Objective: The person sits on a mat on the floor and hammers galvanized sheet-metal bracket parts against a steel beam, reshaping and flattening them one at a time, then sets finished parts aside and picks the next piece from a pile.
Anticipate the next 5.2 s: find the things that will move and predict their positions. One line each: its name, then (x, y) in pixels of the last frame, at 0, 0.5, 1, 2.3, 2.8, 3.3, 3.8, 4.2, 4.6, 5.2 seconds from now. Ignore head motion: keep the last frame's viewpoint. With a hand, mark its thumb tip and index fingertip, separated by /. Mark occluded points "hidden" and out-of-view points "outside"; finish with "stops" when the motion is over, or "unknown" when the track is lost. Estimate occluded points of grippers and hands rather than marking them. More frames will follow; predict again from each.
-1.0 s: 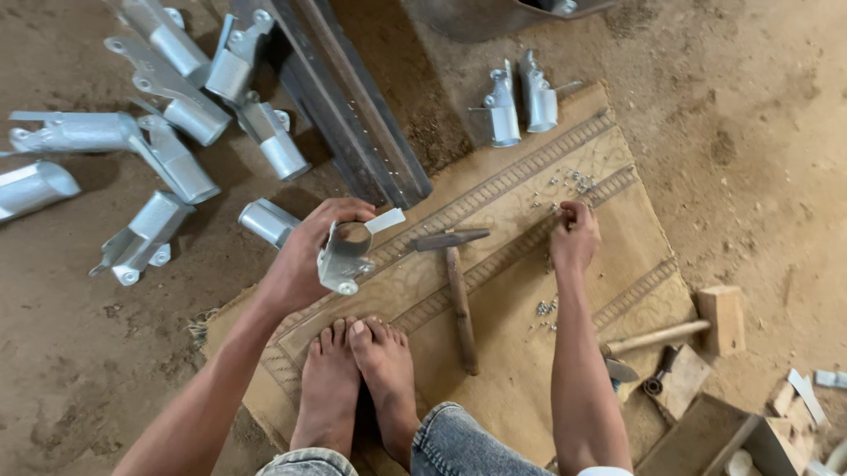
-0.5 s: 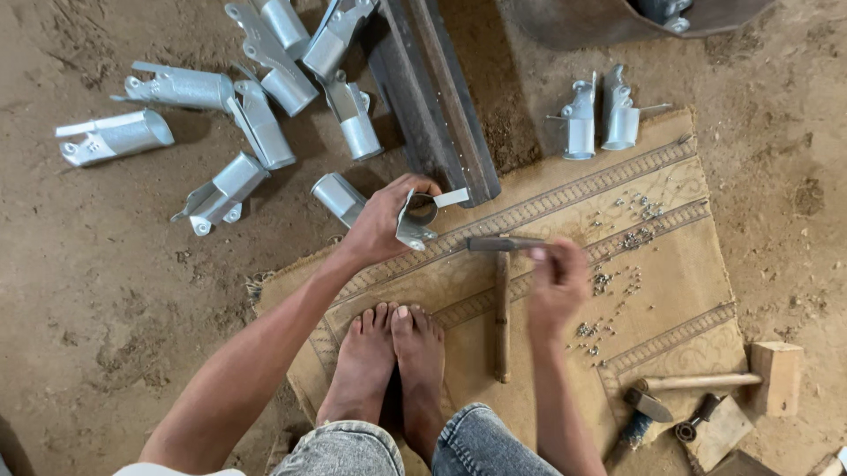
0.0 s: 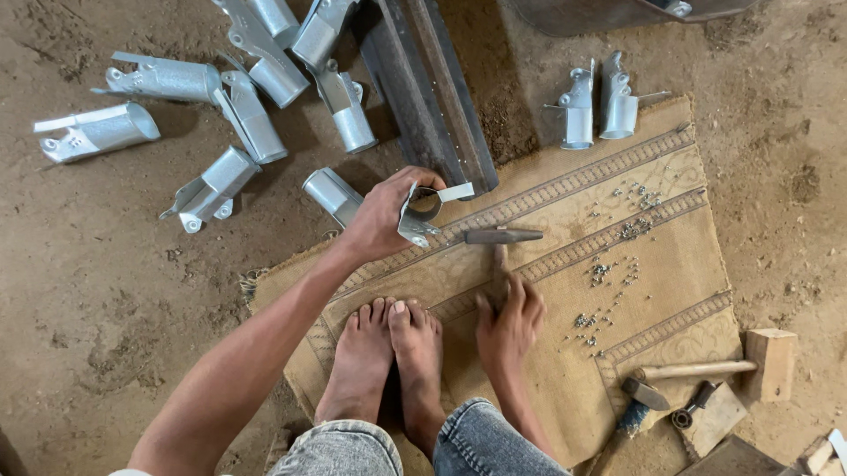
galvanized metal bracket: (421, 213) (425, 214) (425, 207) (457, 262) (424, 273) (560, 111) (511, 50) stops
galvanized metal bracket: (333, 197) (333, 197) (333, 197) (333, 197) (333, 197) (333, 197) (347, 238) (411, 242) (422, 235) (435, 256)
wooden-handled cross-peen hammer: (503, 270) (564, 287) (666, 376) (500, 273) stops
left hand: (438, 235)/(438, 186) (434, 228)/(437, 188) (433, 228)/(436, 188) (433, 265)/(456, 241) (393, 212)/(425, 238) (325, 212)/(348, 162) (324, 253)/(339, 199) (418, 231)/(413, 177) (430, 237)/(410, 193) (442, 269)/(426, 227)
right hand: (486, 299)/(515, 277) (541, 358)/(531, 347) (569, 352)/(552, 359) (449, 314)/(479, 265) (415, 328)/(446, 288) (582, 214)/(583, 191) (594, 292)/(598, 290) (610, 293)/(612, 298) (482, 237)/(486, 229) (479, 211)/(467, 205)

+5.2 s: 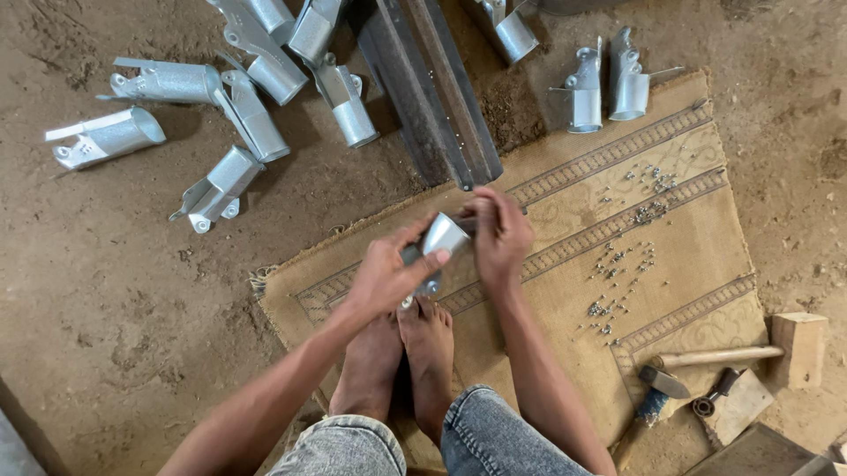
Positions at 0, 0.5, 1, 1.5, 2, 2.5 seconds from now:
galvanized metal bracket: (437, 249) (460, 295) (445, 251) (453, 211) (455, 203) (456, 202)
wooden-handled cross-peen hammer: (482, 234) (482, 234) (482, 234) (498, 261) (594, 306) (661, 404)
left hand: (448, 261)/(432, 220) (463, 304)/(457, 267) (448, 260)/(441, 220) (456, 215)/(442, 179) (459, 207)/(442, 173) (460, 205)/(442, 170)
right hand: (484, 201)/(472, 196) (502, 237)/(474, 274) (507, 265)/(488, 259) (508, 312)/(526, 310) (568, 363)/(562, 355) (562, 347)/(570, 343)

